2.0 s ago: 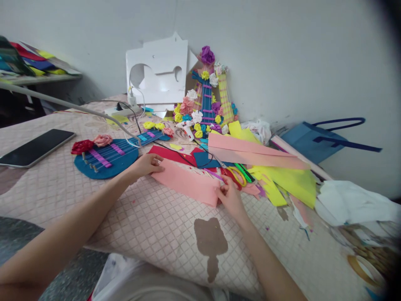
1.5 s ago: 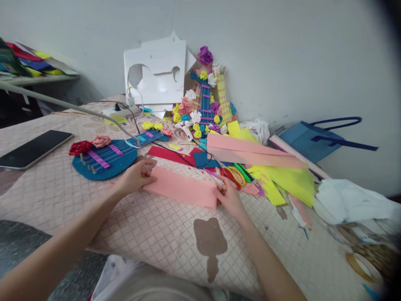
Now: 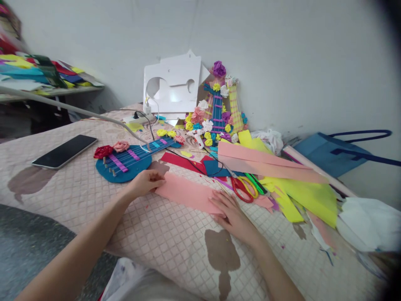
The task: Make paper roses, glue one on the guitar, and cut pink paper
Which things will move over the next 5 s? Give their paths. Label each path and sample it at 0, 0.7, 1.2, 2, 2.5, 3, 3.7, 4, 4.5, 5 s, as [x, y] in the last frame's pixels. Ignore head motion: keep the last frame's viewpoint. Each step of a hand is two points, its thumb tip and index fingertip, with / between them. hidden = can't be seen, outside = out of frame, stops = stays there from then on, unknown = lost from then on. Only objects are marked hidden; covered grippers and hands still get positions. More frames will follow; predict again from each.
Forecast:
left hand: [167, 182]/[164, 183] [166, 187]/[165, 183] [165, 187]/[165, 181] [163, 187]/[163, 180] [159, 183]/[158, 172] [180, 192]/[188, 190] [193, 205]/[206, 192] [195, 204]/[208, 190] [216, 217]/[231, 207] [217, 211]/[230, 196]
right hand: [215, 217]/[209, 200] [215, 218]/[209, 200] [228, 206]/[224, 189] [218, 218]/[219, 194] [215, 217]/[215, 195] [215, 217]/[214, 195] [219, 229]/[220, 201] [222, 244]/[219, 214] [222, 243]/[219, 214] [225, 245]/[218, 219]

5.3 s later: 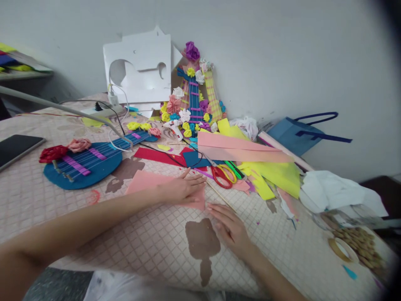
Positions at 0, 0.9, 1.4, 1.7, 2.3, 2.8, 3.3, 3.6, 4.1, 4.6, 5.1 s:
red and yellow scissors: [218, 172] [218, 172] [218, 172] [218, 172] [217, 172] [216, 172] [233, 160] [215, 173] [215, 175] stops
thin wooden stick: [219, 195] [216, 183] [219, 193] [212, 181] [205, 170] stops
left hand: [199, 201]/[210, 187] [200, 188]/[200, 180] [192, 187]/[192, 182] [190, 183]/[191, 181] [192, 185]/[192, 180] [192, 186]/[191, 184] [194, 179]/[188, 179] [190, 169]/[182, 172] [204, 165]/[198, 167] [185, 180]/[187, 176] [182, 181]/[186, 177]
right hand: [217, 223]/[207, 211] [219, 186]/[218, 188] [217, 184]/[221, 188] [221, 188]/[220, 190] [217, 167]/[220, 169] [218, 174]/[224, 172] [224, 164]/[228, 164] [203, 178]/[210, 177] [203, 183]/[209, 179] stops

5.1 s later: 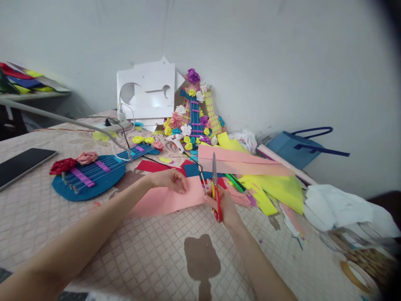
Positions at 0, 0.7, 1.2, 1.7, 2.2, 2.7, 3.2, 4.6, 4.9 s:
pink paper strip: [169, 199] [159, 179] [160, 180] [163, 182] [162, 182] [161, 182] [161, 183] stops
red and yellow scissors: [216, 191] [204, 214] stops
left hand: [182, 194]/[186, 190] [170, 169]/[172, 163] [170, 170]/[174, 164] [171, 175]/[177, 169] [170, 176]/[177, 170] [170, 175]/[177, 169] [170, 175]/[176, 169] [171, 177]/[178, 171] [171, 178]/[179, 172]
right hand: [202, 196]/[209, 195] [216, 205]/[187, 228] [215, 206]/[186, 232] [212, 205]/[187, 231] [214, 203]/[191, 230] [215, 202]/[200, 232] [215, 204]/[202, 233] [214, 205]/[202, 234] [215, 205]/[197, 234]

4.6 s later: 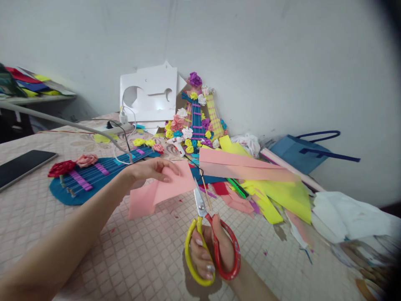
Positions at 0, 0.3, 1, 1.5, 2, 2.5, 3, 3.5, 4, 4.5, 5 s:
pink paper strip: [162, 190] [162, 190] [162, 193] [163, 195] [162, 195] [162, 195] [162, 197] [162, 197] [163, 199] stops
left hand: [170, 182]/[178, 176] [170, 182]/[179, 176] [173, 186]/[181, 181] [173, 189]/[183, 184] [173, 189]/[182, 184] [173, 189]/[182, 183] [174, 192]/[184, 186] [174, 192]/[185, 185] [176, 191]/[186, 188] [176, 191]/[185, 189] [176, 195]/[186, 192]

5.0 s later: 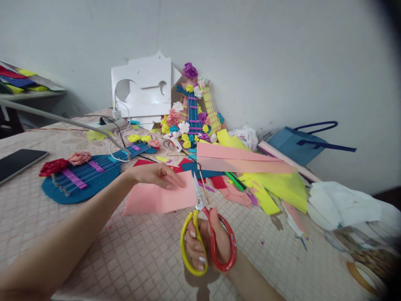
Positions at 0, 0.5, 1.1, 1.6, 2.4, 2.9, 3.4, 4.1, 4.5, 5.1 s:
pink paper strip: [160, 196] [160, 197] [160, 196] [159, 198] [164, 187] [171, 198] [186, 193] [191, 191] [177, 188] [177, 188]
red and yellow scissors: [202, 217] [202, 217] [202, 216] [202, 217] [228, 193] stops
left hand: [172, 191]/[183, 187] [173, 192]/[184, 188] [171, 192]/[183, 188] [171, 195]/[183, 191] [177, 178]/[187, 167] [182, 191]/[195, 182] [171, 188]/[174, 183] [166, 193]/[168, 186] [167, 175]/[162, 180] [167, 182]/[166, 181]
right hand: [215, 206]/[194, 237] [215, 207]/[193, 237] [214, 207]/[194, 235] [215, 207]/[195, 236] [230, 194]/[235, 189] [206, 188]/[203, 185] unknown

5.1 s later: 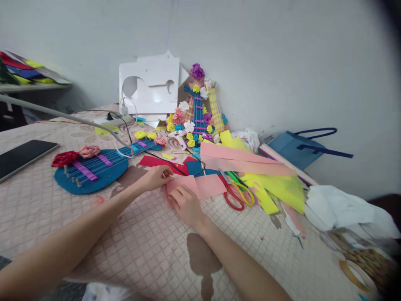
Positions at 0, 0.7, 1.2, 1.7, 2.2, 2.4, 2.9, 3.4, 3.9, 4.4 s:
pink paper strip: [183, 184] [182, 190] [184, 186] [187, 180] [187, 190] [184, 214] [185, 210] stops
left hand: [174, 178]/[172, 177] [170, 186]/[172, 179] [178, 169]/[175, 169] [183, 183]/[178, 182] [181, 191]/[181, 189] [179, 205]/[183, 204] [182, 197]/[173, 197] [183, 189]/[169, 193] [182, 193]/[170, 197] [183, 190]/[176, 194]
right hand: [173, 197]/[169, 199] [196, 185]/[199, 181] [196, 184]/[197, 183] [202, 179]/[200, 180] [203, 180]/[198, 181] [204, 188]/[191, 186] [188, 193]/[191, 194] stops

